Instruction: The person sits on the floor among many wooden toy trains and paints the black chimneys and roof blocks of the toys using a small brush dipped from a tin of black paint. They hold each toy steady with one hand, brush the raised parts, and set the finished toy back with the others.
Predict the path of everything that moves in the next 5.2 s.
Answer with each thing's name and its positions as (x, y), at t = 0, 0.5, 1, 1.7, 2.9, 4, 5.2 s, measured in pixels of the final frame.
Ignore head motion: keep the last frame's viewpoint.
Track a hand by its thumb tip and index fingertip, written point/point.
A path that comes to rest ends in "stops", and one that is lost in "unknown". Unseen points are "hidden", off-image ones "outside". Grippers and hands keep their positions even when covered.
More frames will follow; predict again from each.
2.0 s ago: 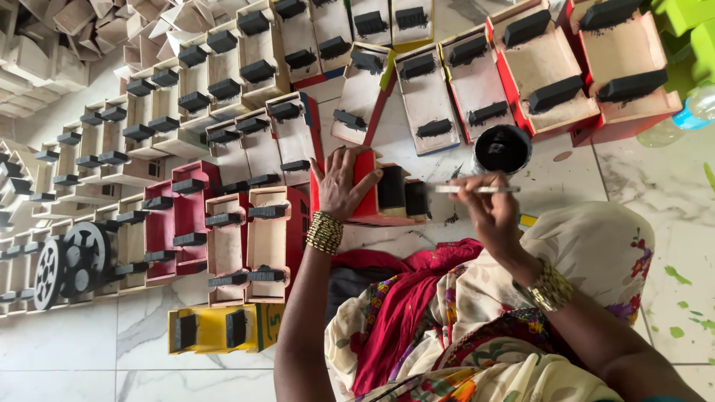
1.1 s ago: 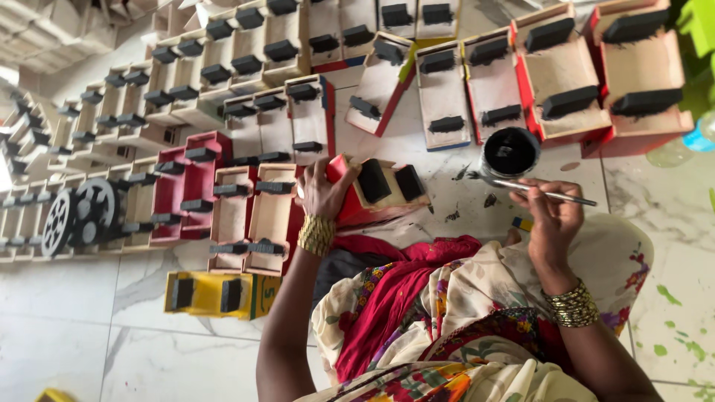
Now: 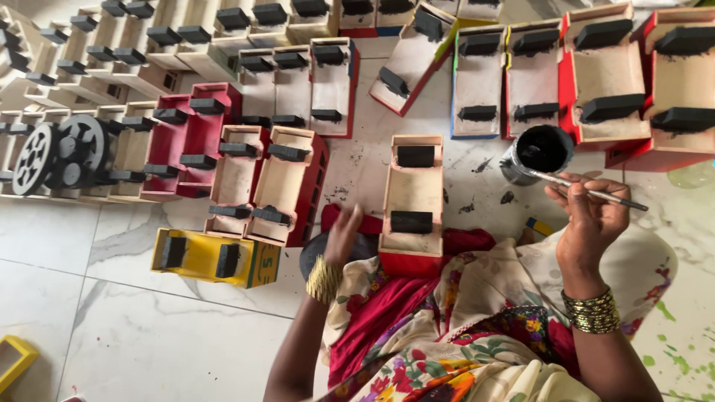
red wooden toy vehicle with black blocks: (413, 204) (419, 204) (388, 129) (399, 144) (396, 147) stops
small thin paintbrush: (579, 188) (596, 203) (588, 181) (591, 179) (472, 170) (464, 175) (484, 167)
left hand: (357, 208)/(362, 211) (398, 166)/(419, 175) (409, 164)/(339, 125) (381, 161)/(336, 130) (414, 119)/(404, 104) stops
right hand: (577, 184)/(590, 188) (592, 201)/(605, 201) (589, 179)/(601, 182) (592, 178)/(605, 180) (461, 164)/(464, 165) (460, 175)/(465, 172) (478, 167)/(486, 168)

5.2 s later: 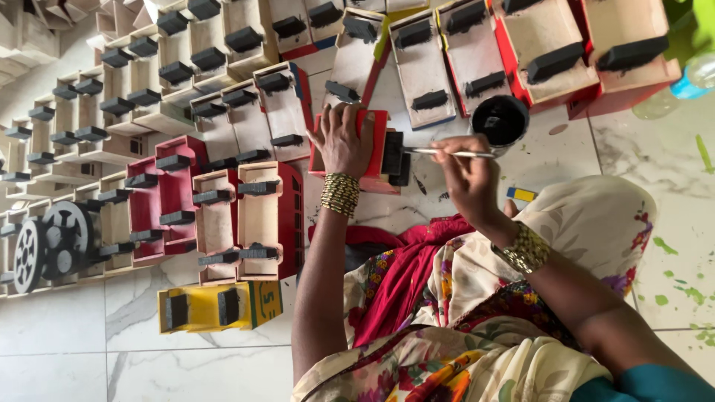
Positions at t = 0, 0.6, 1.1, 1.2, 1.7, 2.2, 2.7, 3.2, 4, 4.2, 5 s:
small thin paintbrush: (449, 153) (457, 187) (457, 175) (453, 157) (441, 144) (439, 142) (436, 171) (429, 212) (436, 194) (431, 197) (428, 192)
right hand: (443, 154)/(450, 153) (446, 186)/(453, 184) (453, 175)/(459, 172) (451, 159)/(458, 157) (434, 145)/(441, 142) (425, 142)/(431, 141) (428, 170)/(430, 168) (429, 219)/(433, 218) (433, 197)/(438, 197) (429, 200)/(435, 200) (425, 193)/(430, 193)

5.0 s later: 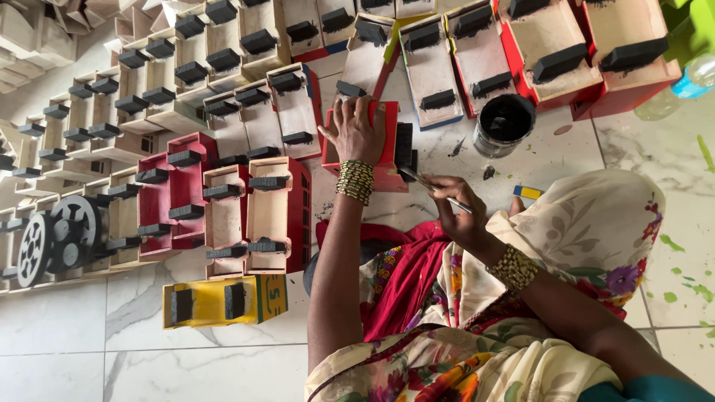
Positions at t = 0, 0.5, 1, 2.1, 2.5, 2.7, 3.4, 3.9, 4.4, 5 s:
red wooden toy vehicle with black blocks: (372, 144) (372, 144) (372, 144) (371, 145) (371, 144) (371, 144) (369, 145) (361, 153) (361, 154) (367, 150)
small thin paintbrush: (436, 190) (433, 188) (430, 187) (446, 187) (441, 187) (445, 185) (469, 165) (453, 184) (455, 189) (460, 155)
left hand: (382, 109)/(370, 101) (382, 108)/(370, 100) (382, 109)/(370, 101) (381, 109)/(369, 99) (382, 108)/(371, 100) (382, 107)/(370, 99) (380, 110)/(368, 102) (364, 119)/(354, 114) (365, 117)/(355, 114) (395, 113)/(369, 111)
right hand: (433, 191)/(438, 191) (431, 189)/(437, 188) (426, 189)/(432, 187) (446, 190)/(449, 188) (441, 188)/(444, 187) (442, 188)/(447, 188) (469, 169)/(473, 168) (453, 187)/(462, 184) (450, 191)/(457, 188) (462, 149)/(470, 145)

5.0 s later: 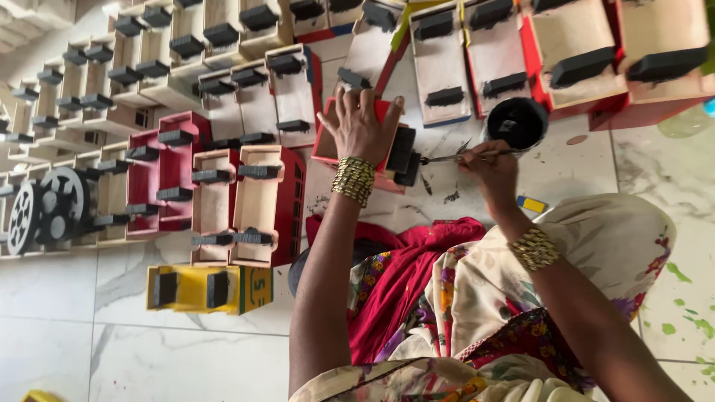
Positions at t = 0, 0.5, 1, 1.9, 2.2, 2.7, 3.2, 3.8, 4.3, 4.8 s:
small thin paintbrush: (464, 155) (461, 177) (450, 173) (447, 157) (450, 160) (458, 151) (464, 167) (453, 165) (443, 165) (440, 173)
right hand: (466, 150)/(475, 146) (454, 173)/(459, 170) (441, 170)/(445, 165) (429, 157)/(435, 150) (441, 157)/(447, 152) (456, 149)/(461, 146) (451, 162)/(458, 156) (452, 164)/(453, 162) (444, 167)/(444, 166) (438, 170)/(438, 171)

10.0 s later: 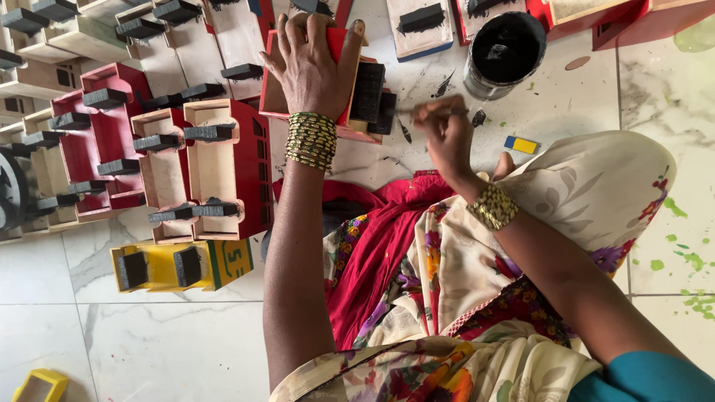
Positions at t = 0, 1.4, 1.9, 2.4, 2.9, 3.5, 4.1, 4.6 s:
small thin paintbrush: (430, 111) (426, 109) (431, 106) (433, 104) (424, 94) (449, 94) (446, 138) (456, 123)
left hand: (358, 33)/(329, 31) (356, 31)/(322, 26) (354, 32)/(323, 27) (352, 29)/(322, 25) (356, 29)/(321, 23) (346, 30)/(323, 23) (341, 33)/(315, 33) (358, 27)/(335, 26)
right hand: (426, 110)/(428, 108) (428, 113)/(427, 110) (430, 107)/(433, 101) (426, 105)/(429, 102) (425, 94)/(429, 91) (447, 96)/(455, 90) (435, 132)/(440, 131) (451, 124)/(461, 119)

